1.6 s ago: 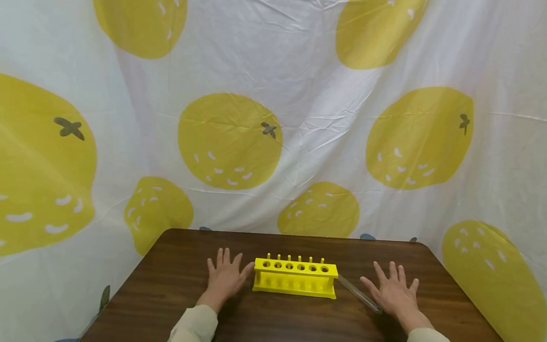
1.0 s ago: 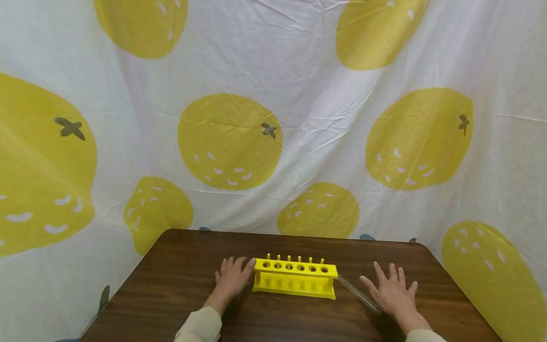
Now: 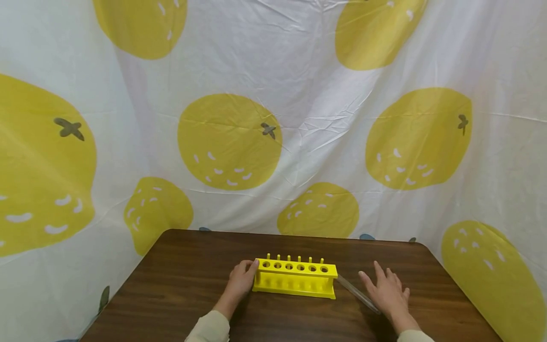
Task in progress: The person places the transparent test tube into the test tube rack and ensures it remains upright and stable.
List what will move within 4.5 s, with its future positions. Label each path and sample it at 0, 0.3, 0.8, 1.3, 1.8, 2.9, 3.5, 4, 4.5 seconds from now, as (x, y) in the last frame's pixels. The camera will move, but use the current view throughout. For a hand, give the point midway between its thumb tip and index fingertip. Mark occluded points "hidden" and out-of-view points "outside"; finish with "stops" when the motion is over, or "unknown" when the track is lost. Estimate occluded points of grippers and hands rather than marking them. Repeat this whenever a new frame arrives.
right hand: (366, 260) (367, 260) (366, 262) (358, 268) (351, 275) (348, 279) (345, 279) (348, 280) (351, 279)

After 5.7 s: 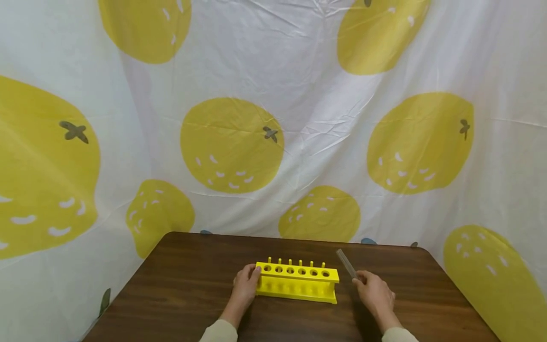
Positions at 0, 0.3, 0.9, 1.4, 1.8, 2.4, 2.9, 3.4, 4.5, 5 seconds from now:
transparent test tube: (354, 275) (353, 270) (351, 259) (350, 253) (349, 249) (344, 245) (338, 243) (333, 246) (328, 264) (326, 268)
right hand: (354, 269) (352, 264) (350, 253) (349, 245) (348, 242) (342, 239) (337, 239) (332, 242) (329, 255) (327, 260)

